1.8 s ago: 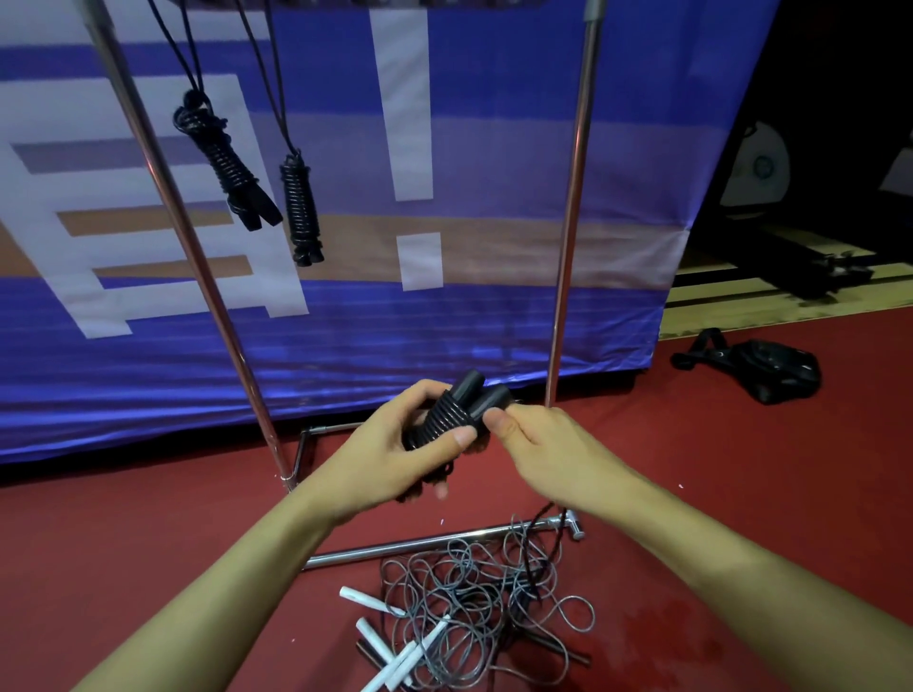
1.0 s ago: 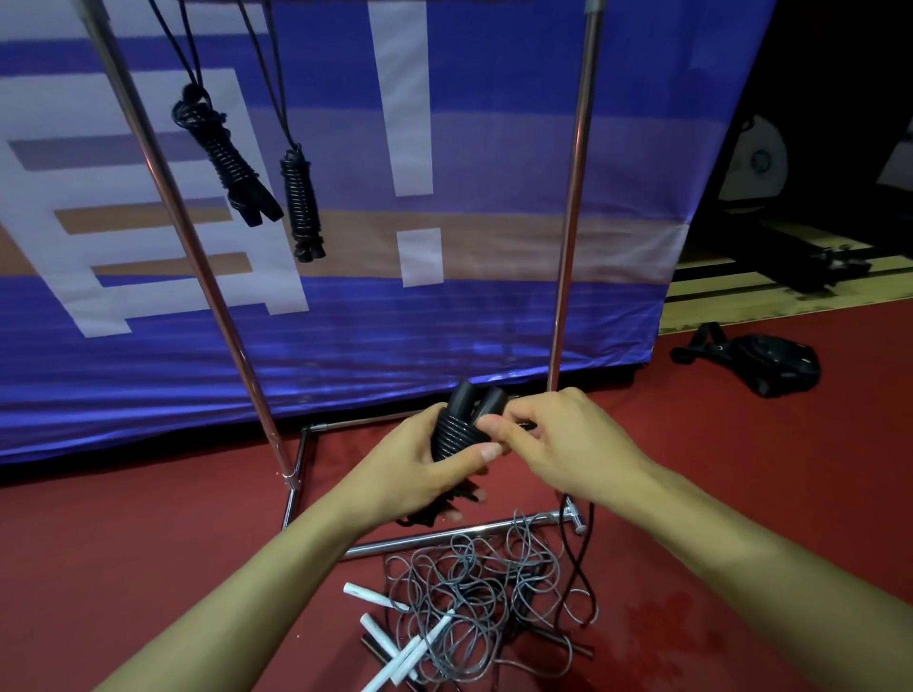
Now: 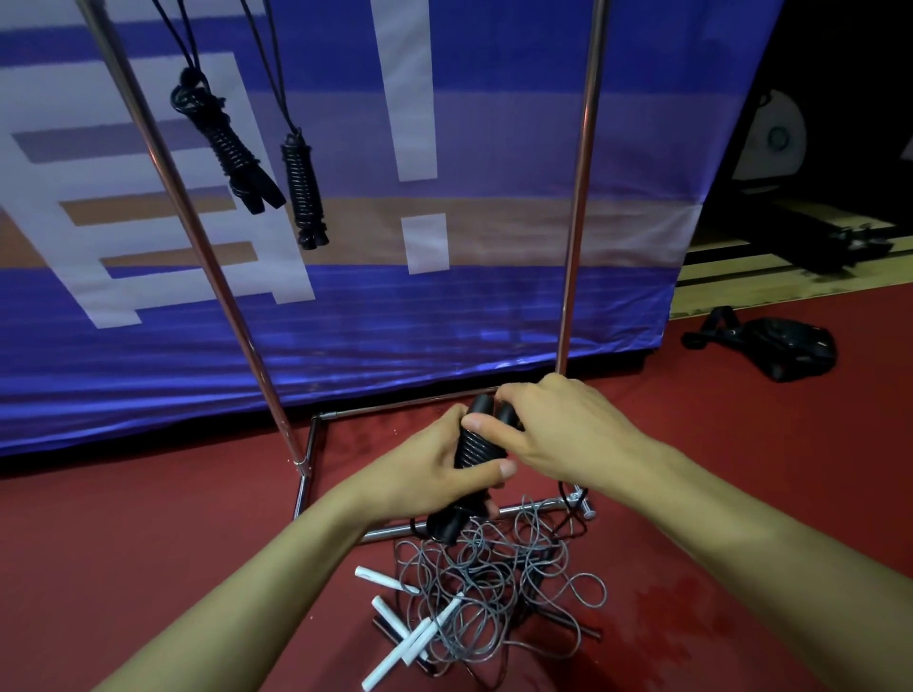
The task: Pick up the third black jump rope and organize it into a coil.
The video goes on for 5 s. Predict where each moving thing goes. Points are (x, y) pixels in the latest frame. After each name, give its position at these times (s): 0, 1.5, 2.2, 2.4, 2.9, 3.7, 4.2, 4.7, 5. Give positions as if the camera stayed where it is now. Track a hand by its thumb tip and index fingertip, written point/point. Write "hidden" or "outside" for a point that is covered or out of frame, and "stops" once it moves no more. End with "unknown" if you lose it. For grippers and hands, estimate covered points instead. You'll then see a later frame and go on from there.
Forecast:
black jump rope: (475, 451) (538, 482) (451, 396) (446, 399) (462, 420) (493, 497) (489, 476) (438, 452) (443, 453)
left hand: (511, 466)/(491, 434) (531, 518)/(510, 488) (466, 420)/(469, 331) (461, 422)/(462, 338) (478, 447)/(487, 357) (519, 523)/(543, 511) (517, 437)/(524, 494) (453, 395)/(500, 446) (468, 391)/(498, 438)
right hand: (465, 416)/(501, 418) (493, 420)/(534, 387) (497, 426)/(508, 442) (508, 434)/(509, 427) (522, 410)/(501, 416) (542, 291)/(486, 322) (509, 350)/(499, 355) (513, 389)/(493, 352) (499, 412)/(508, 395)

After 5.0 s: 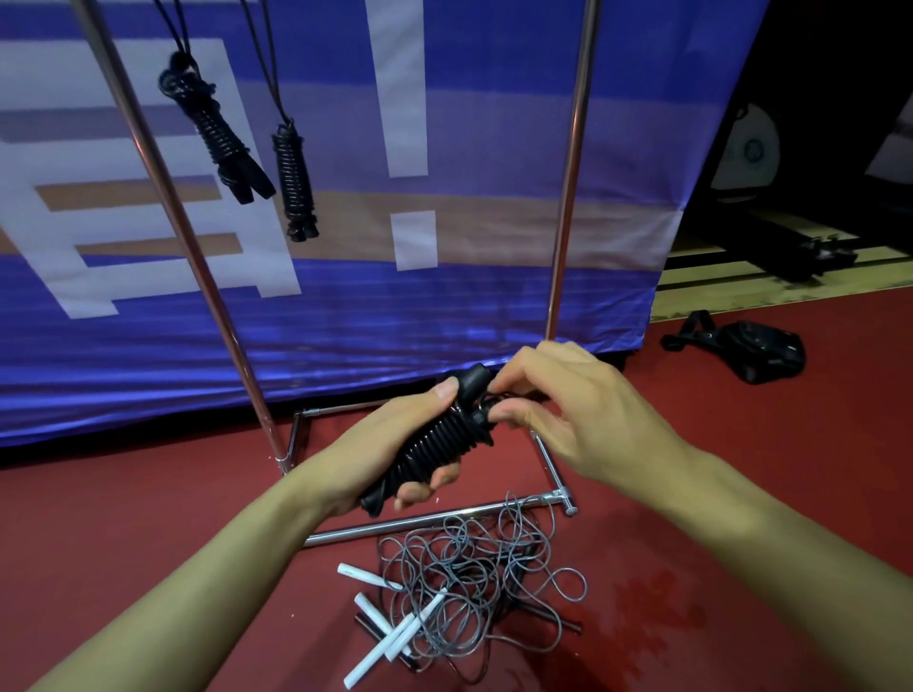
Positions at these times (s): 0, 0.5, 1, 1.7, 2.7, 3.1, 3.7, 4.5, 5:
black jump rope: (435, 444) (444, 432) (443, 437) (451, 428) (461, 401) (458, 388) (418, 369) (411, 332) (378, 277)
left hand: (461, 383)/(489, 430) (470, 364)/(493, 428) (478, 371)/(495, 409) (458, 364)/(475, 384) (454, 345)/(479, 375) (441, 340)/(469, 363) (409, 315)/(434, 310) (390, 280)/(436, 300) (367, 227)/(414, 258)
right hand: (492, 403)/(500, 388) (467, 417)/(476, 374) (481, 402)/(468, 369) (464, 433)/(480, 386) (504, 390)/(491, 358) (505, 347)/(506, 346) (517, 378)/(526, 370) (504, 268)/(480, 289) (460, 197)/(429, 228)

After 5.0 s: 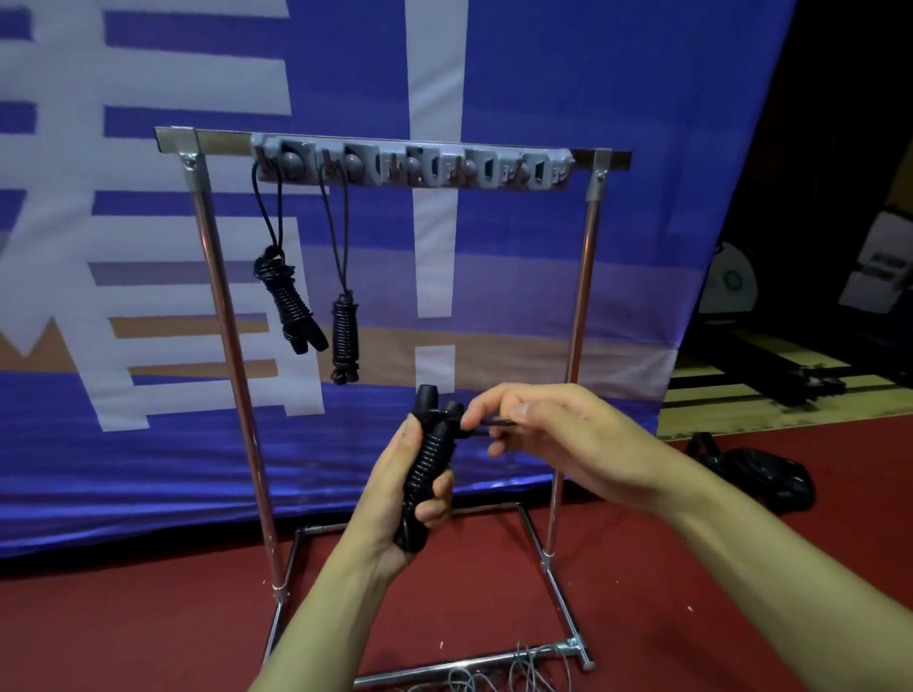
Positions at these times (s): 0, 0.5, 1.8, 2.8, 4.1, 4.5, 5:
black jump rope: (431, 459) (412, 462) (467, 456) (399, 480) (460, 536) (429, 522) (494, 525)
left hand: (423, 414)/(452, 423) (395, 413)/(445, 432) (460, 378)/(510, 446) (361, 411)/(446, 437) (518, 483)/(527, 532) (477, 455)/(460, 495) (549, 553)/(519, 539)
right hand: (508, 409)/(485, 439) (495, 414)/(470, 438) (475, 317)/(470, 347) (583, 332)/(581, 351) (475, 510)/(452, 517) (495, 516)/(506, 535) (507, 514)/(510, 497)

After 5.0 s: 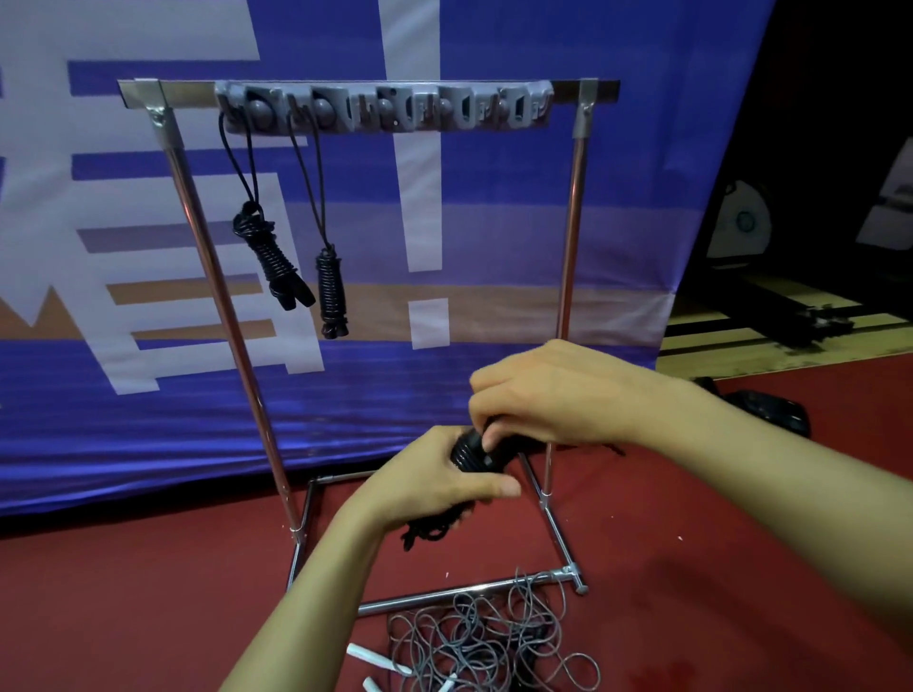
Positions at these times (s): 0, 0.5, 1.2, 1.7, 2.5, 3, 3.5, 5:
black jump rope: (468, 457) (451, 431) (448, 444) (458, 441) (467, 444) (476, 459) (488, 457) (481, 462)
left hand: (520, 480)/(493, 469) (496, 442)/(460, 411) (473, 387)/(465, 413) (500, 425)/(480, 437) (514, 437)/(500, 425) (474, 388)/(506, 422) (481, 397)/(503, 428) (490, 403)/(506, 412)
right hand: (477, 445)/(483, 431) (497, 456)/(502, 466) (496, 474)/(513, 474) (504, 433)/(507, 428) (516, 419)/(523, 442) (523, 456)/(521, 435) (521, 416)/(508, 412) (490, 418)/(505, 405)

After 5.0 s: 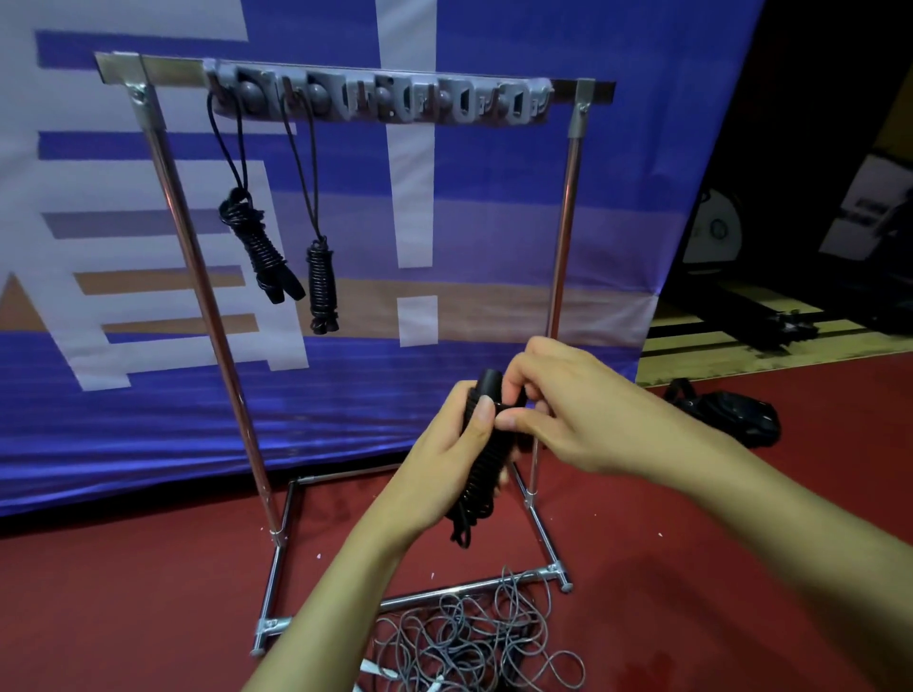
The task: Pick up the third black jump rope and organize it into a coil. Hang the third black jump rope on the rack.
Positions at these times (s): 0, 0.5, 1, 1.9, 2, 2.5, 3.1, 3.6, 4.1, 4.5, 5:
black jump rope: (486, 459) (477, 424) (470, 416) (433, 418) (431, 404) (422, 358) (411, 281) (382, 210) (376, 129) (376, 149) (366, 140)
left hand: (497, 400)/(510, 409) (502, 417)/(502, 393) (494, 393)/(495, 379) (456, 362)/(464, 383) (441, 344)/(454, 368) (426, 302)/(462, 329) (424, 191)/(441, 239) (399, 167)/(407, 180) (383, 131)/(385, 135) (385, 153)/(383, 158) (381, 155)/(353, 120)
right hand: (495, 415)/(511, 402) (497, 404)/(514, 400) (500, 396)/(506, 377) (470, 373)/(485, 368) (459, 343)/(473, 341) (427, 288)/(439, 290) (397, 182)/(404, 175) (367, 113)/(363, 113) (357, 62)/(350, 71) (371, 82)/(370, 89) (415, 149)/(416, 126)

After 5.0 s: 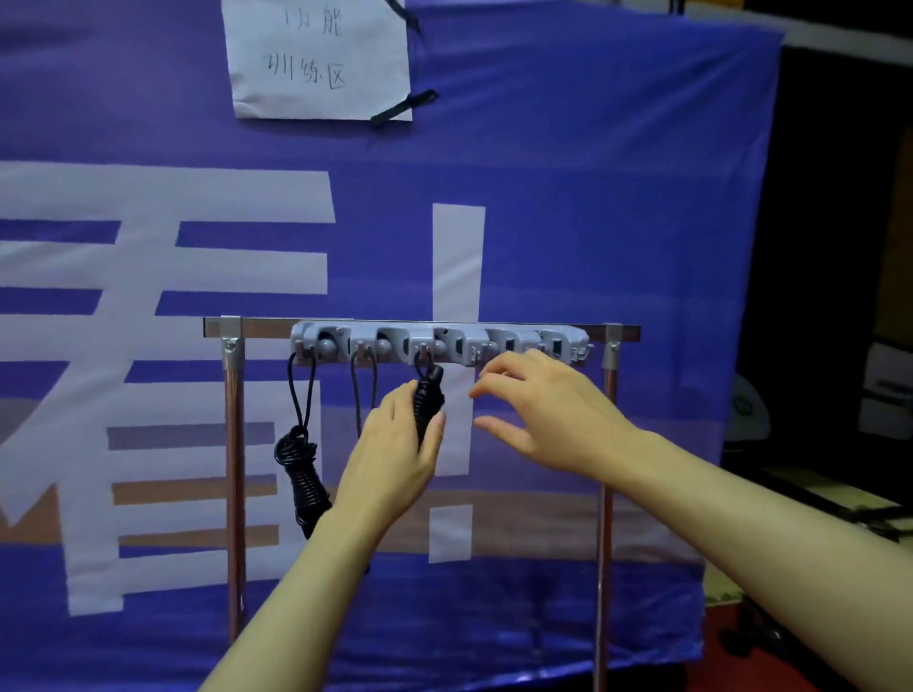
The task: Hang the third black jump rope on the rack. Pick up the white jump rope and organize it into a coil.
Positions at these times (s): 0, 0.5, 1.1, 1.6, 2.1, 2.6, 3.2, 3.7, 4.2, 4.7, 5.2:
black jump rope: (428, 399) (434, 547) stops
left hand: (441, 414)/(415, 378) outside outside outside outside outside outside outside outside outside outside
right hand: (478, 420)/(477, 394) outside outside outside outside outside outside outside outside outside outside

